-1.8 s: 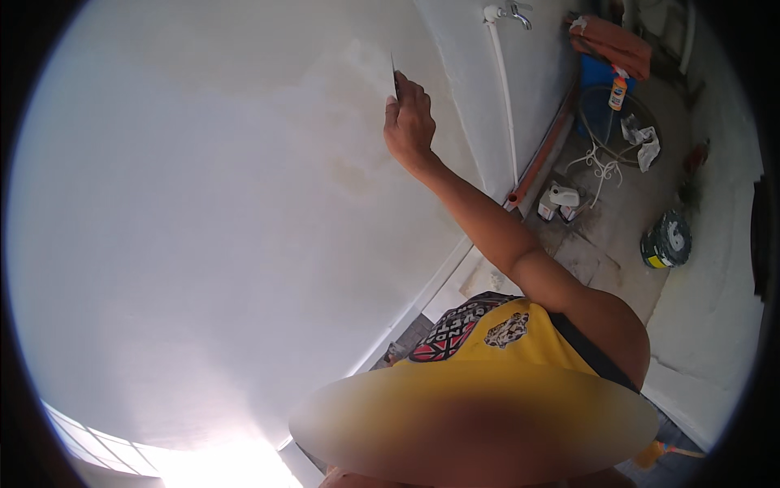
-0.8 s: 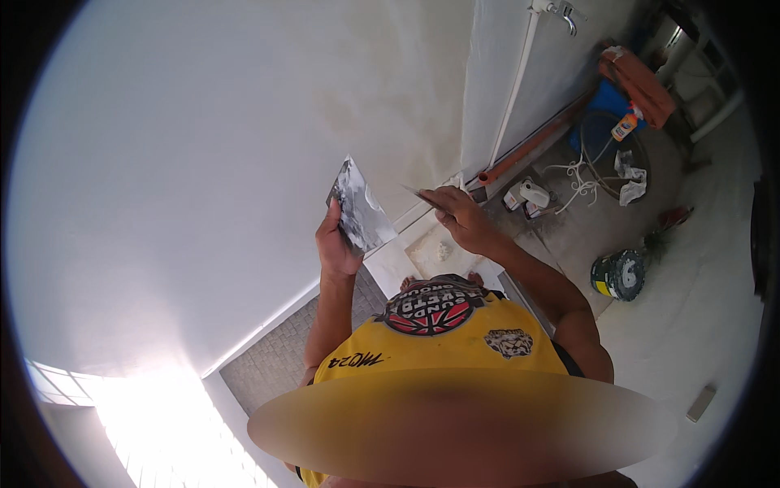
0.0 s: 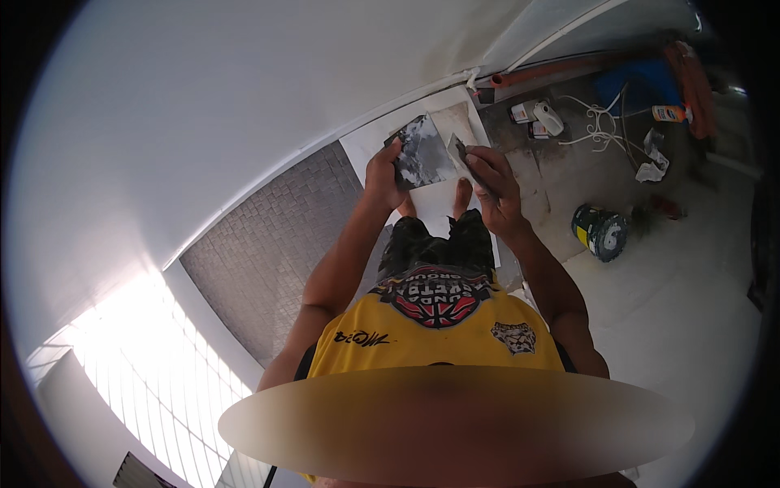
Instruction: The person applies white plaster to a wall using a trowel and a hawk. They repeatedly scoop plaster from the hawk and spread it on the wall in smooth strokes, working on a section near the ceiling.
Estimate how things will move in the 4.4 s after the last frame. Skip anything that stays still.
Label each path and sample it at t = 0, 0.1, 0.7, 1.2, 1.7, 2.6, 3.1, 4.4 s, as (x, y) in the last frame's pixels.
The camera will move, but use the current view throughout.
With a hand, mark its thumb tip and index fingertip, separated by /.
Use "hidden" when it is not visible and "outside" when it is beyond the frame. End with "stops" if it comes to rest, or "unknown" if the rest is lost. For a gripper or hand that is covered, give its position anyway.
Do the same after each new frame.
plaster-smeared metal scraper blade: (467, 163) (443, 175) (454, 146) (447, 144) (447, 146) (454, 147) (449, 147) (447, 160)
wide metal hawk plate: (419, 154) (415, 159) (435, 190) (450, 189) (445, 184) (441, 182) (438, 180) (444, 178)
left hand: (396, 139)/(412, 139) (394, 145)/(412, 145) (423, 182)/(431, 181) (434, 185)/(444, 183) (430, 181)/(440, 179) stops
right hand: (471, 179)/(467, 153) (460, 185)/(450, 162) (454, 153)/(448, 144) (448, 150)/(444, 144) (449, 147)/(441, 142) (451, 146)/(443, 143) (452, 150)/(447, 145) (437, 162)/(435, 157)

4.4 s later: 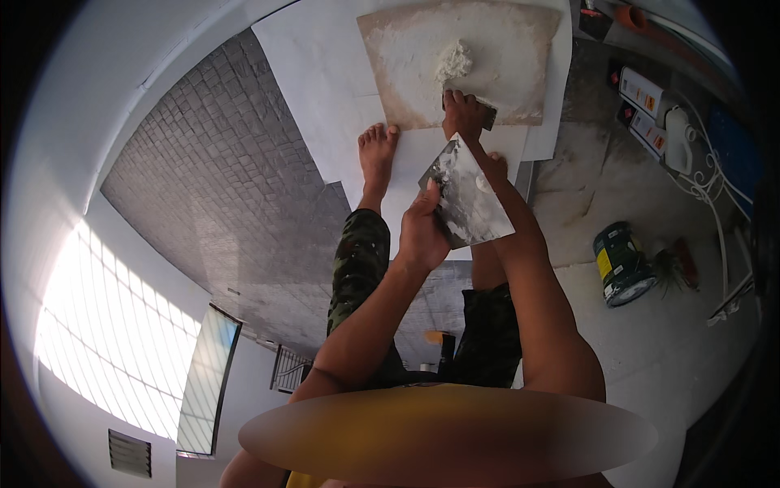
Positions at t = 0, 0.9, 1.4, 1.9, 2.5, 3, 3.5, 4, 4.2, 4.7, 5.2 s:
plaster-smeared metal scraper blade: (472, 110) (484, 106) (599, 353) hidden hidden hidden hidden hidden hidden hidden hidden
wide metal hawk plate: (466, 196) (444, 187) (503, 297) hidden hidden hidden hidden hidden hidden hidden hidden
left hand: (432, 180)/(453, 174) (410, 174)/(429, 161) (481, 273)/(507, 250) unknown
right hand: (451, 106)/(449, 96) (490, 114)/(482, 99) (568, 367)/(567, 378) unknown

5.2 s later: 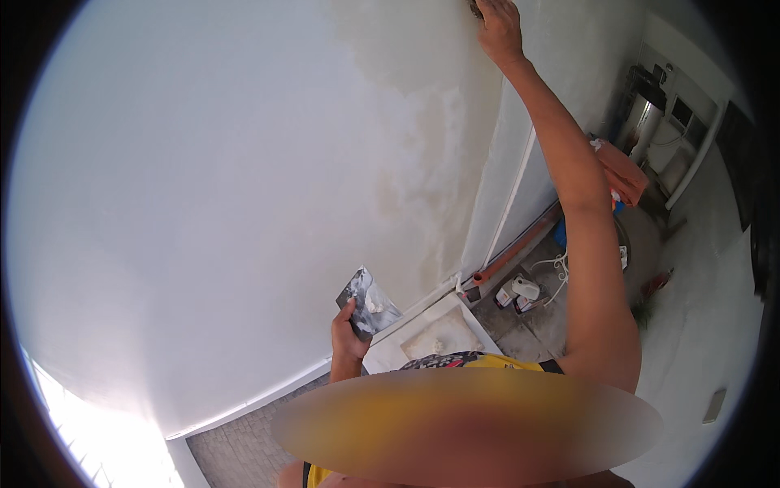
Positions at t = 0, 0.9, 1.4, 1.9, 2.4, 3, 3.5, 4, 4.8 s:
plaster-smeared metal scraper blade: (475, 9) (465, 320) (457, 307) (430, 315) (443, 328) (443, 319) (453, 316) (439, 330) (419, 333)
wide metal hawk plate: (368, 304) (382, 275) (437, 313) (392, 306) (395, 270) (380, 298) (395, 296) (397, 283) (396, 281)
left hand: (351, 300)/(360, 289) (356, 276)/(367, 260) (429, 333)/(432, 312) (374, 298)/(390, 291) (382, 279)/(381, 268) (358, 291)/(363, 282) (375, 291)/(378, 283) (340, 324)/(354, 319) (338, 396)/(339, 403)
right hand: (479, 7)/outside (466, 299)/(455, 295) (447, 319)/(449, 295) (435, 330)/(418, 311) (430, 291)/(419, 303) (429, 281)/(438, 290) (424, 296)/(436, 295) (413, 302)/(407, 319) (406, 306)/(400, 315)

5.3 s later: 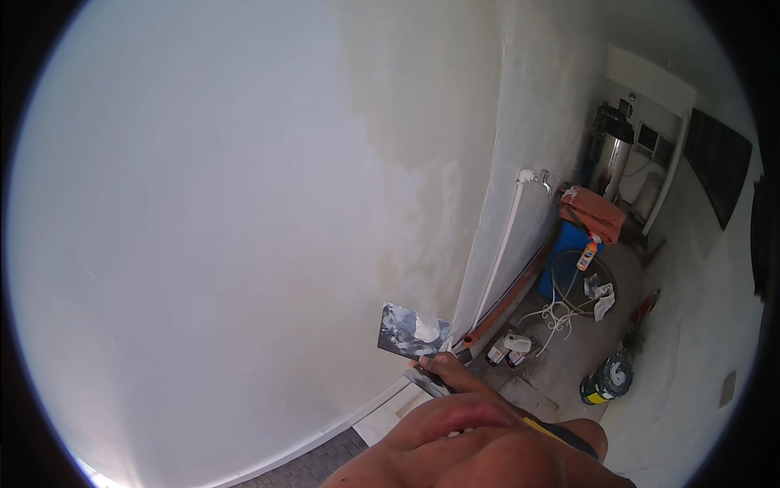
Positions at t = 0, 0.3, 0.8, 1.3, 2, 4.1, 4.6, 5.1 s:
plaster-smeared metal scraper blade: (425, 381) (410, 379) (419, 384) (439, 391) (489, 345) outside outside (477, 35)
wide metal hawk plate: (412, 333) (407, 334) (410, 336) (407, 333) (421, 335) (394, 359) stops
left hand: (352, 433)/(348, 439) (352, 426)/(347, 432) (360, 418)/(354, 420) (399, 344)/(417, 340) (411, 330)/(418, 327) (379, 364)/(388, 352) (369, 358)/(383, 347) (363, 359)/(379, 348)
right hand: (420, 358)/(410, 367) (411, 360)/(401, 368) (418, 361)/(408, 369) (419, 361)/(412, 373) (502, 345)/(481, 343) outside outside (490, 52)/(479, 25)

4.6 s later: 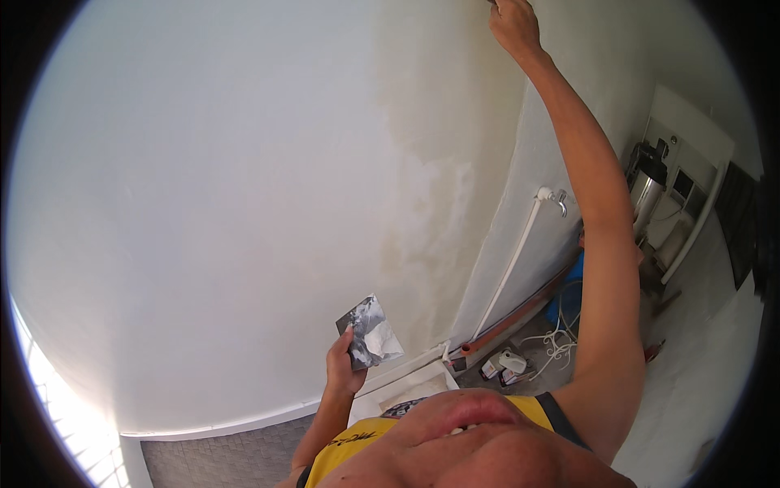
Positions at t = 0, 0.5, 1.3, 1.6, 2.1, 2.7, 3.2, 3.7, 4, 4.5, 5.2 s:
plaster-smeared metal scraper blade: (492, 4) (489, 49) (507, 12) (514, 54) (484, 61) (452, 103) (392, 27) (436, 74) (435, 305) (439, 349) (450, 168)
wide metal hawk plate: (369, 333) (365, 333) (367, 337) (367, 338) (369, 339) (369, 339) (372, 335) (372, 335) (376, 328) (401, 328) (337, 371)
left hand: (347, 328)/(363, 322) (342, 328)/(359, 322) (341, 332)/(358, 325) (340, 333)/(358, 324) (342, 334)/(360, 326) (342, 334)/(361, 325) (344, 328)/(363, 320) (343, 329)/(365, 319) (353, 325)/(369, 316) (393, 345)/(396, 324) (322, 367)/(328, 365)
right hand: (496, 9)/outside (500, 66)/(490, 39) (520, 31)/(508, 5) (526, 54)/(514, 30) (502, 63)/(487, 42) (474, 99)/(454, 76) (422, 46)/(413, 25) (448, 89)/(428, 62) (429, 304)/(417, 287) (457, 339)/(449, 332) (443, 188)/(455, 169)

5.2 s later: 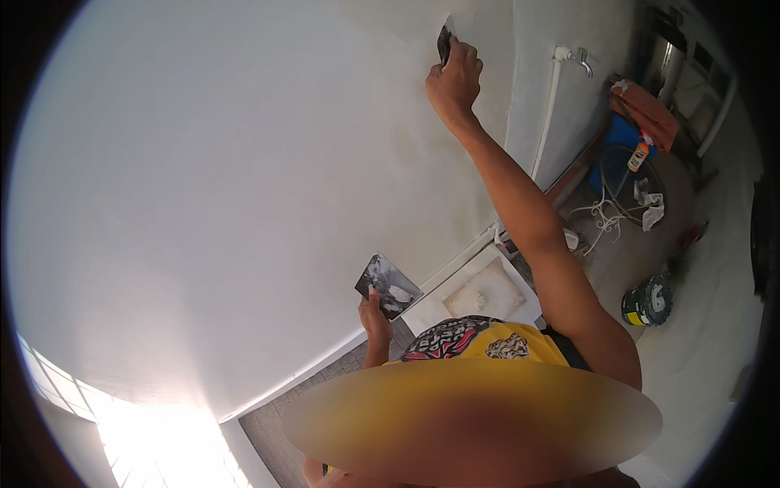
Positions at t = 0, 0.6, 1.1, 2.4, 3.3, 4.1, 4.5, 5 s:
plaster-smeared metal scraper blade: (446, 43) (355, 76) (347, 29) (469, 76) (400, 24) (455, 25) outside (405, 99)
wide metal hawk plate: (388, 287) (372, 293) (355, 292) (364, 285) (362, 261) (368, 266) (369, 258) (369, 258)
left hand: (371, 288)/(377, 283) (356, 292)/(363, 291) (339, 290)/(354, 281) (347, 284)/(358, 275) (333, 259)/(349, 245) (348, 264)/(359, 253) (348, 256)/(359, 246) (348, 256)/(361, 246)
right hand: (445, 66)/(452, 43) (378, 90)/(366, 57) (367, 69)/(363, 38) (476, 93)/(475, 70) (412, 36)/(395, 5) (444, 43)/(453, 28) outside (418, 95)/(388, 78)

